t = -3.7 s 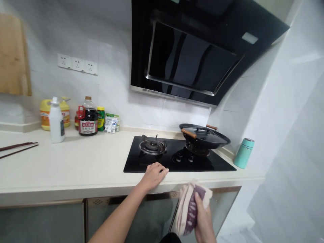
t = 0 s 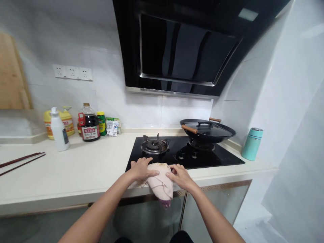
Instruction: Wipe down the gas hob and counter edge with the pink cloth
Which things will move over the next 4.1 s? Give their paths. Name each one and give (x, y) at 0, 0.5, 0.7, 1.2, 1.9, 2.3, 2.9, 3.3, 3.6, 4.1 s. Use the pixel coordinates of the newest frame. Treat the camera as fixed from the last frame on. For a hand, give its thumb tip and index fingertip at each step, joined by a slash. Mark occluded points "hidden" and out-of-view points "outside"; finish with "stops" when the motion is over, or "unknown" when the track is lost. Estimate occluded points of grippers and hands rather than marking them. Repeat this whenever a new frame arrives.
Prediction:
pink cloth with purple stripe: (161, 182) (161, 186) (159, 193) (155, 209) (183, 176) (182, 175) (174, 175) (135, 181) (150, 180) (192, 173)
left hand: (159, 173)/(154, 161) (156, 185)/(157, 173) (159, 197)/(160, 173) (153, 196)/(152, 185) (191, 187)/(186, 167) (202, 190)/(190, 160) (186, 192)/(183, 167) (142, 198)/(146, 176) (167, 194)/(166, 170) (213, 189)/(202, 164)
right hand: (167, 175)/(168, 170) (168, 178)/(168, 176) (169, 180)/(170, 179) (166, 177)/(167, 177) (193, 161)/(192, 158) (189, 161)/(186, 159) (203, 161)/(200, 160) (218, 167)/(214, 165) stops

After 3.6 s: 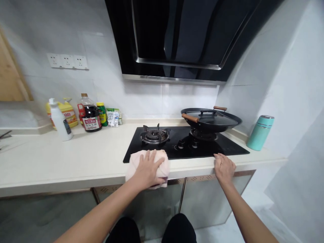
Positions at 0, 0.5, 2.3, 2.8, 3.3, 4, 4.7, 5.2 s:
pink cloth with purple stripe: (148, 168) (190, 163) (215, 152) (219, 153) (211, 150) (181, 154) (228, 151) (215, 148)
left hand: (164, 182)/(164, 159) (211, 178)/(202, 154) (199, 147)/(196, 139) (170, 160)/(172, 160) (165, 160)/(167, 159) (140, 157)/(140, 158) (143, 158)/(141, 159) (143, 158)/(142, 158)
right hand: (218, 158)/(214, 155) (220, 158)/(215, 155) (225, 146)/(227, 147) (220, 146)/(220, 141) (209, 155)/(210, 149) (187, 146)/(185, 146) (233, 140)/(239, 137) (208, 147)/(210, 142)

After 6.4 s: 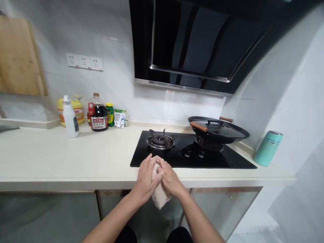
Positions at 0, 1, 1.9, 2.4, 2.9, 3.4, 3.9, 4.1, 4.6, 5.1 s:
pink cloth with purple stripe: (159, 184) (196, 178) (83, 186) (80, 190) (106, 187) (169, 183) (102, 186) (75, 188) (126, 184) (163, 184)
left hand: (159, 174)/(157, 160) (207, 194)/(205, 176) (82, 201)/(90, 172) (63, 211)/(87, 172) (100, 200)/(110, 174) (175, 194)/(172, 174) (99, 199)/(103, 177) (72, 200)/(78, 176) (128, 196)/(129, 176) (163, 196)/(166, 178)
right hand: (158, 169)/(154, 160) (210, 164)/(205, 165) (206, 166)/(204, 166) (206, 167)/(205, 167) (208, 170)/(204, 170) (183, 187)/(179, 176) stops

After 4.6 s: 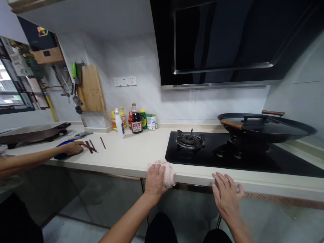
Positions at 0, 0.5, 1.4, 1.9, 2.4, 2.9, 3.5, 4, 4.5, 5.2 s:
pink cloth with purple stripe: (163, 174) (196, 178) (159, 173) (206, 175) (198, 180) (185, 176) (264, 186) (200, 176) (303, 194) (222, 177)
left hand: (166, 184)/(165, 168) (197, 190)/(198, 173) (159, 181)/(161, 166) (217, 180)/(217, 172) (176, 166)/(182, 163) (165, 157)/(165, 158) (168, 158)/(166, 158) stops
right hand: (216, 184)/(213, 175) (218, 184)/(213, 174) (217, 184)/(212, 174) (214, 190)/(212, 176) (194, 187)/(195, 168) (185, 185)/(183, 168) (264, 189)/(260, 172) (202, 188)/(198, 168) (298, 192)/(289, 172) (228, 188)/(221, 171)

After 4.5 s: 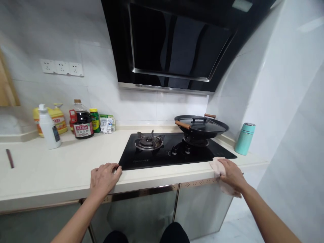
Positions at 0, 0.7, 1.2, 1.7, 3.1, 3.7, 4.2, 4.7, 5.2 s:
pink cloth with purple stripe: (224, 175) (174, 176) (228, 173) (202, 155) (179, 152) (159, 154) (167, 145) (159, 157) (162, 162)
right hand: (222, 174)/(218, 161) (180, 185)/(174, 171) (227, 168)/(222, 158) (199, 151)/(198, 146) (177, 148)/(179, 146) (163, 150)/(161, 145) (163, 146)/(166, 145) (154, 161)/(157, 157) (166, 162)/(166, 151)

